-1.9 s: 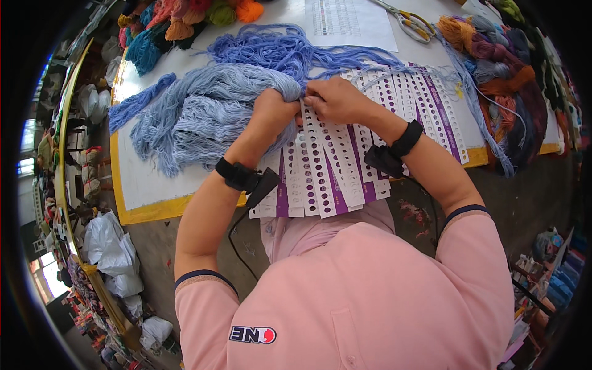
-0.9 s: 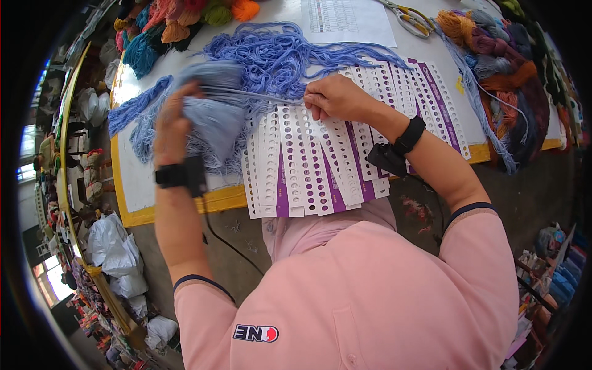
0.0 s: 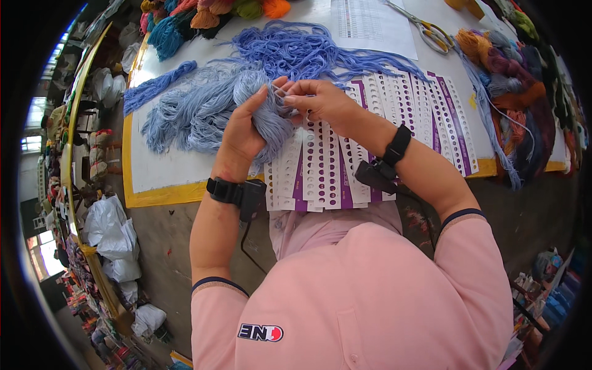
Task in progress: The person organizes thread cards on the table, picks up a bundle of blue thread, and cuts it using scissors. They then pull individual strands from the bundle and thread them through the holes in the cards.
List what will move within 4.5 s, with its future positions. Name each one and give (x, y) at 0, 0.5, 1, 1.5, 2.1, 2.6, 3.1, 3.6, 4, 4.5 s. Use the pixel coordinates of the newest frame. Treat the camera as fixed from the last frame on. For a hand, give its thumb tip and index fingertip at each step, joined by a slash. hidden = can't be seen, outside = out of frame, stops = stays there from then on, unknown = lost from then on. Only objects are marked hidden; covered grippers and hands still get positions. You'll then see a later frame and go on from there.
light blue thread bundle: (222, 111) (218, 114) (198, 109) (238, 99) (245, 96) (239, 97) (246, 96) (213, 104) (232, 101) (228, 103)
light blue thread strand: (282, 94) (290, 98) (487, 73) (400, 82) (400, 80) (401, 85) (408, 88) (283, 86) hidden hidden
left hand: (263, 89)/(285, 81) (262, 94)/(282, 88) (120, 103)/(122, 96) (314, 91)/(320, 94) (331, 102)/(329, 105) (312, 101)/(311, 104) (326, 95)/(328, 94) (165, 73)/(176, 69) (275, 88)/(295, 80) (273, 89)/(295, 79)
right hand: (288, 99)/(285, 102) (301, 98)/(301, 110) (537, 75)/(536, 75) (342, 97)/(335, 90) (340, 96)/(341, 98) (337, 92)/(340, 96) (334, 91)/(339, 103) (337, 94)/(336, 101) (300, 96)/(301, 99) (291, 108)/(292, 109)

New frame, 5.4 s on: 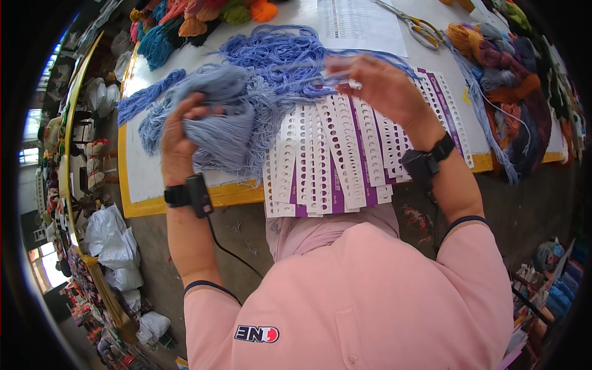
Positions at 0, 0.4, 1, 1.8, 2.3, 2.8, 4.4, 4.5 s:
light blue thread bundle: (217, 116) (194, 120) (228, 106) (233, 104) (233, 104) (235, 105) (214, 115) (214, 116)
light blue thread strand: (305, 74) (479, 92) (408, 87) (408, 89) (409, 94) (411, 97) hidden hidden
left hand: (190, 103)/(196, 99) (121, 98)/(127, 84) (319, 100)/(322, 102) (326, 105)/(330, 102) (312, 95)/(313, 98) (327, 106)/(326, 103) (262, 94)/(278, 84) (264, 96)/(278, 85)
right hand: (361, 68)/(353, 75) (525, 73)/(522, 70) (338, 98)/(336, 100) (334, 101)/(335, 101) (333, 106)/(337, 104) (329, 95)/(334, 104) (289, 108)/(288, 111) (292, 106)/(291, 111)

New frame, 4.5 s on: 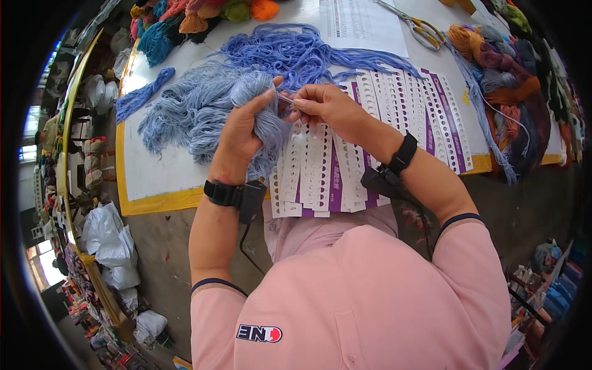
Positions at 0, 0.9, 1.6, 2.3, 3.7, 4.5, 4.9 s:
light blue thread bundle: (217, 111) (219, 113) (190, 120) (151, 125) (112, 127) (68, 124) (82, 145)
light blue thread strand: (287, 99) (291, 105) (380, 40) hidden (245, 70) (181, 86) (150, 99)
left hand: (269, 93)/(282, 82) (285, 111)/(287, 89) (109, 123)/(118, 103) (49, 106)/(75, 70) unknown
right hand: (296, 104)/(295, 108) (300, 109)/(299, 115) (483, 49)/(482, 50) (323, 27)/(320, 27) (274, 61)/(272, 66) (149, 104)/(146, 88) (185, 79)/(186, 104)

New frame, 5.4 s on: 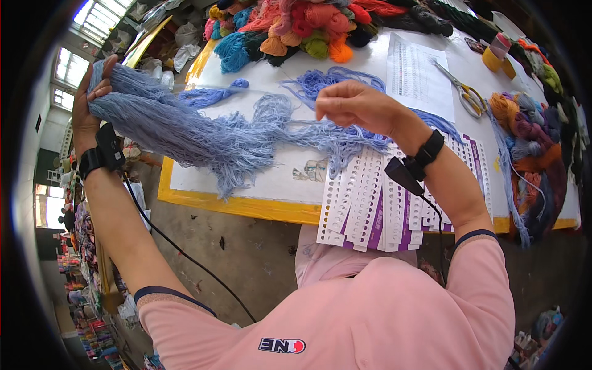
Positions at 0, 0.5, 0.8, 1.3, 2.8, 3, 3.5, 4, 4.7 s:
light blue thread bundle: (171, 125) (198, 140) (211, 126) (229, 137) (252, 143) (237, 140) (215, 153) (274, 106) (304, 108)
light blue thread strand: (301, 121) (453, 100) (484, 114) (475, 116) (340, 122) (344, 117) (354, 103) (365, 88) (364, 80)
left hand: (95, 68)/(114, 58) (143, 105)/(151, 97) (165, 94)/(168, 102) (202, 95)/(199, 102) (232, 111)/(232, 106) (194, 109)/(192, 113) (138, 137)/(140, 127) (299, 78)/(309, 64) (350, 78)/(349, 76)
right hand: (324, 99)/(318, 118) (492, 49)/(490, 62) (522, 85)/(519, 90) (511, 78)/(507, 80) (349, 128)/(345, 127) (463, 87)/(458, 90) (512, 91)/(506, 87) (336, 56)/(339, 64) (348, 57)/(348, 67)

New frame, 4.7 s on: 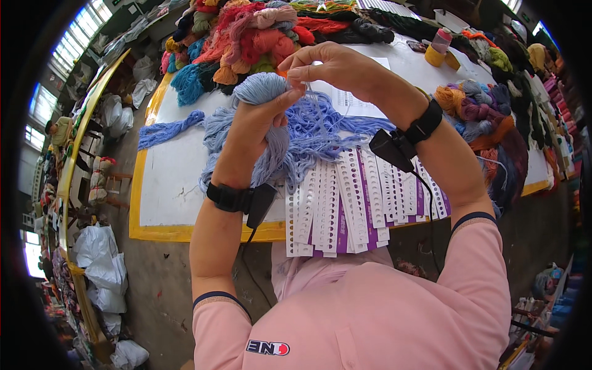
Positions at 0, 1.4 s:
light blue thread bundle: (257, 128) (268, 119)
light blue thread strand: (309, 94) (320, 80)
left hand: (296, 94)/(295, 94) (303, 87)/(307, 82)
right hand: (292, 76)/(293, 85) (322, 57)/(313, 70)

